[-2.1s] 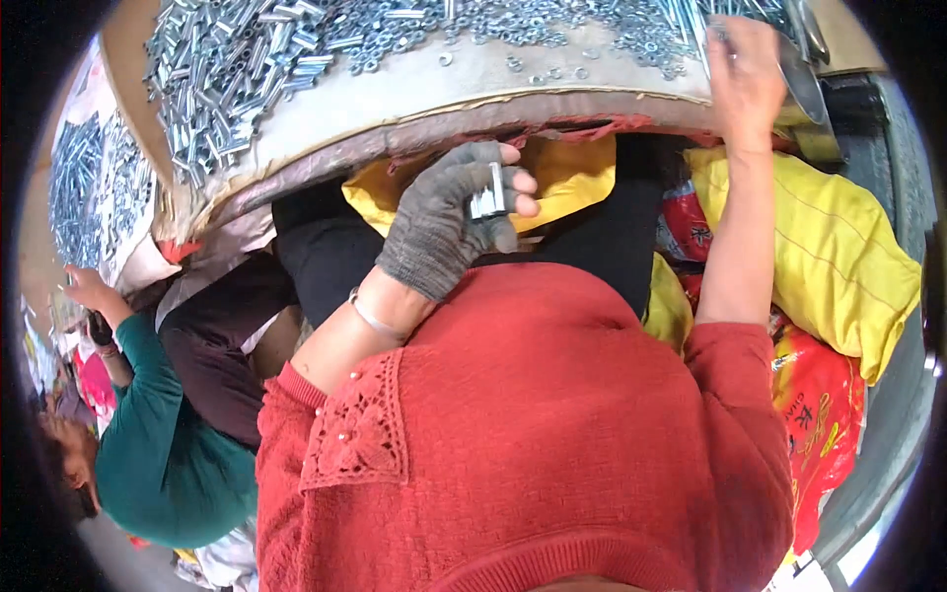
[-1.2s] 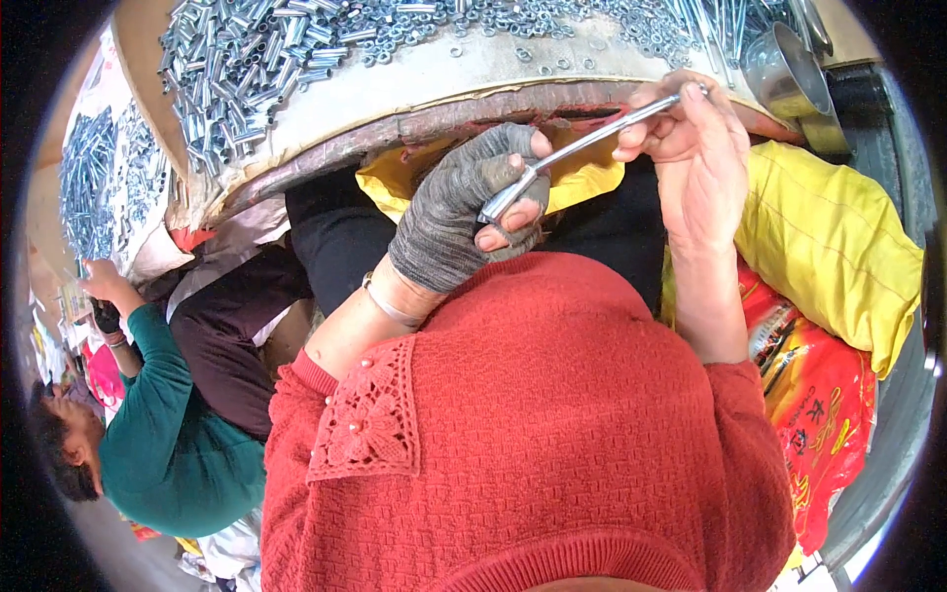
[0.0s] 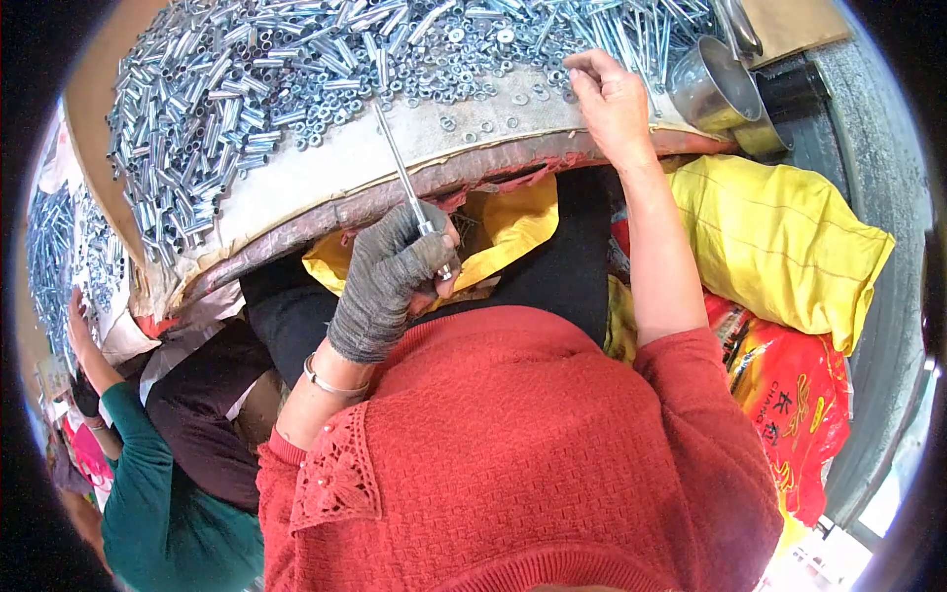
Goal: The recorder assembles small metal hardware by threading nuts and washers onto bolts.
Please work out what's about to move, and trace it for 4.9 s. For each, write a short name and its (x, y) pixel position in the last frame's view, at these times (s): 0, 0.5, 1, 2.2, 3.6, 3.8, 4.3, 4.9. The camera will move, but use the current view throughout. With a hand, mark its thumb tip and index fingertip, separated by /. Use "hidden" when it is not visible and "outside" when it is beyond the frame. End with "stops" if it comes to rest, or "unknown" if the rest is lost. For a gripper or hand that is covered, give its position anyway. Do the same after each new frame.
long steel bolt: (405, 178) (418, 195) (385, 175) (389, 180) (452, 156) (281, 171) (464, 164) (399, 201)
small steel washer: hidden hidden hidden (388, 220) hidden hidden (428, 220) (421, 221)
left hand: (449, 235)/(451, 238) (452, 244)/(450, 260) (398, 237)/(388, 242) (401, 253)/(392, 248) (446, 252)/(436, 238) (331, 199)/(329, 214) (438, 241)/(421, 238) (408, 224)/(399, 222)
right hand: (567, 74)/(564, 67) (533, 89)/(541, 84) (509, 106)/(526, 98) (456, 97)/(461, 89) (381, 209)/(360, 198) (420, 220)/(372, 183) (435, 179)/(435, 197) (420, 208)/(367, 194)

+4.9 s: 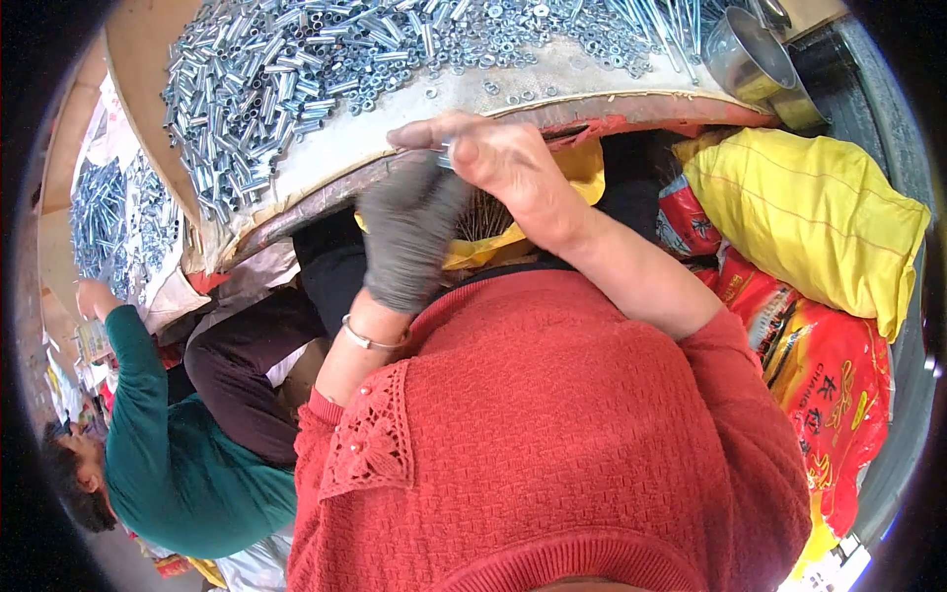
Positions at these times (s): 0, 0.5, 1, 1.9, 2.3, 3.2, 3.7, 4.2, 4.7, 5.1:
long steel bolt: (447, 151) (486, 126) (520, 130) hidden hidden hidden hidden hidden hidden hidden
long steel bolt: hidden hidden hidden hidden (600, 51) (472, 139) (394, 153) (426, 150) (440, 144) (436, 141)
few short metal sleeves: hidden hidden hidden (433, 221) (445, 179) (403, 164) (436, 197) (471, 207) (473, 216) (472, 219)
left hand: (456, 176)/(449, 175) (472, 195)/(461, 194) (479, 198)/(469, 188) (438, 170)/(462, 177) (427, 168)/(458, 136) (381, 142)/(411, 135) (422, 170)/(443, 179) (463, 177)/(474, 190) (477, 189)/(476, 206) (481, 189)/(478, 207)
right hand: (463, 143)/(417, 143) (500, 111)/(489, 136) (476, 145)/(487, 163) (590, 3)/outside (611, 40)/(605, 33) (538, 147)/(519, 150) (558, 88)/(558, 89) (591, 53)/(597, 47) (603, 41)/(611, 48) (568, 76)/(576, 68)

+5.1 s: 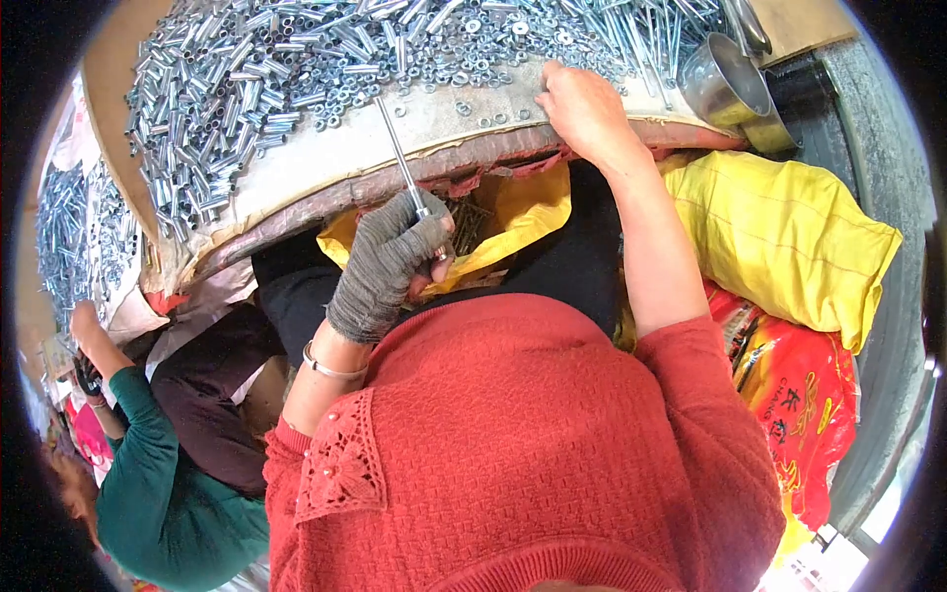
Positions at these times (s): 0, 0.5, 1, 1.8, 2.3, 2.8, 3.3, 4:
long steel bolt: (402, 166) (450, 179) (453, 189) (459, 179) (484, 183) (502, 161) (322, 112) (484, 150)
small steel washer: hidden (493, 134) (475, 159) (445, 221) (467, 228) (464, 203) (453, 198) (438, 192)
small hex nut: hidden hidden hidden (465, 122) (508, 125) (471, 196) (458, 191) (442, 186)
left hand: (448, 218)/(444, 235) (429, 233)/(412, 227) (424, 230)/(413, 227) (456, 246)/(445, 252) (479, 258)/(472, 256) (476, 235)/(464, 228) (358, 180)/(348, 190) (434, 208)/(417, 211)
right hand: (539, 97)/(548, 88) (497, 124)/(495, 136) (470, 129)/(460, 150) (472, 120)/(459, 113) (512, 146)/(509, 115) (474, 210)/(456, 184) (446, 157)/(401, 136) (448, 146)/(440, 164)

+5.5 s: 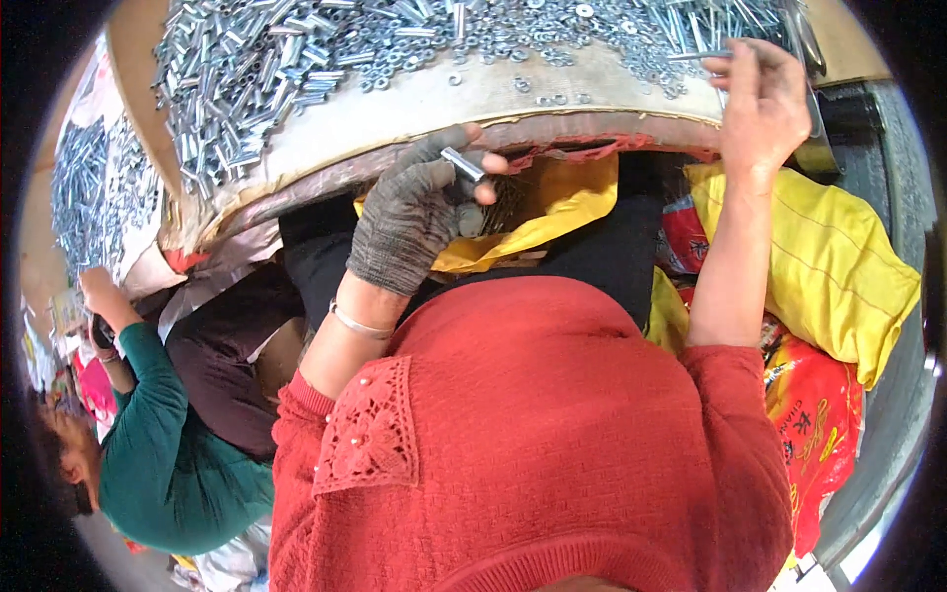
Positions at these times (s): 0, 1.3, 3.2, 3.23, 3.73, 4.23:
long steel bolt: (704, 56) (450, 138) (492, 142) (495, 144) (516, 158) (465, 137)
small steel washer: hidden hidden hidden hidden (547, 124) (453, 181)
left hand: (453, 159)/(480, 130) (479, 173)/(488, 166) (488, 203)/(475, 200) (485, 201)/(470, 197) (478, 213)/(468, 203) (459, 209)/(451, 201)
right hand: (733, 48)/(737, 49) (415, 191)/(433, 103) (607, 91)/(620, 83) (606, 92)/(616, 82) (552, 118)/(538, 111) (505, 61)/(498, 59)

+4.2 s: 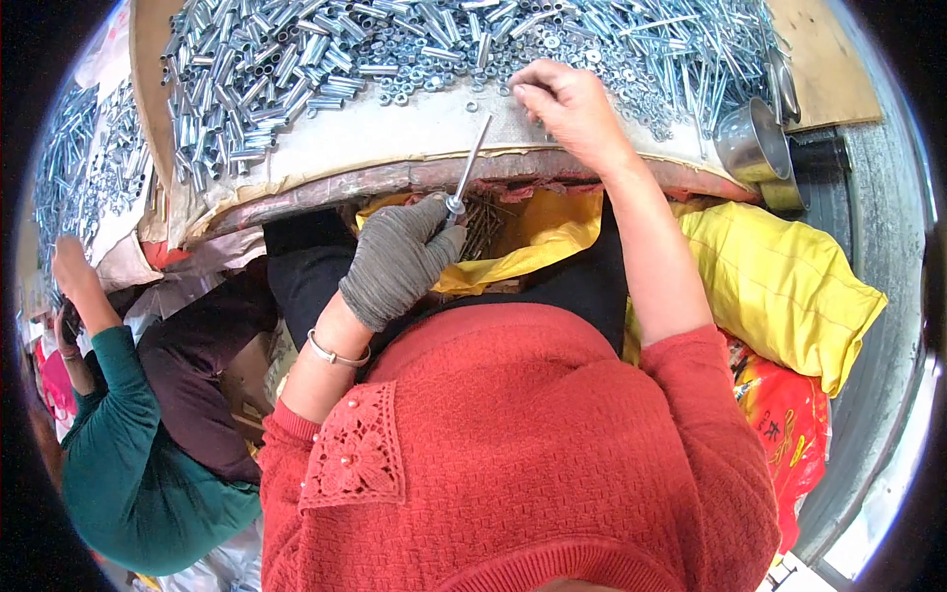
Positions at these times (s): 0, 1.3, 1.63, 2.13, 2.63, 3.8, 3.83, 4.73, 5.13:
long steel bolt: (471, 163) (518, 165) (546, 135) (503, 132) (534, 157) hidden hidden hidden hidden
small steel washer: (454, 204) (470, 189) (470, 184) (469, 175) (485, 191) hidden hidden hidden hidden
left hand: (458, 232)/(450, 223) (461, 202)/(450, 193) (495, 230)/(485, 215) (472, 201)/(455, 196) (483, 208)/(459, 212) (436, 58)/(435, 45) (436, 56)/(433, 44) (479, 53)/(453, 48) (354, 72)/(352, 65)
right hand: (516, 94)/(507, 91) (553, 181)/(576, 119) (496, 180)/(468, 159) (564, 130)/(495, 126) (522, 136)/(509, 154) (593, 92)/(601, 92) stops

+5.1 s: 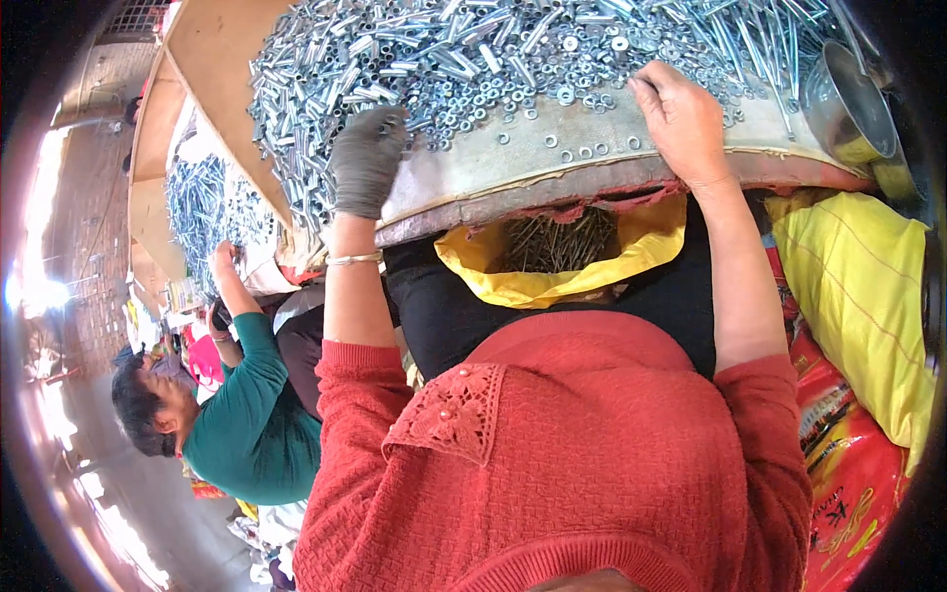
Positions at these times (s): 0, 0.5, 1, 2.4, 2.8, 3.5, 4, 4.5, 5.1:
long steel bolt: hidden hidden hidden hidden hidden (536, 204) (558, 256) (578, 281) (513, 184)
handful of short metal sleeves: hidden hidden (380, 154) (429, 207) (447, 216) (445, 219) (486, 238) (522, 242) (540, 255)
left hand: (406, 126)/(406, 117) (357, 146)/(362, 137) (392, 153)/(394, 145) (421, 185)/(428, 173) (434, 199)/(454, 179) (439, 219)/(467, 198) (493, 266)/(515, 240) (536, 276)/(541, 257) (534, 217)/(545, 218)
right hand: (632, 84)/(645, 86) (637, 84)/(647, 84) (642, 85)/(653, 86) (514, 16)/(511, 10) (504, 13)/(502, 1) (581, 230)/(579, 218) (612, 259)/(608, 249) (607, 287)/(616, 274) (517, 201)/(531, 156)

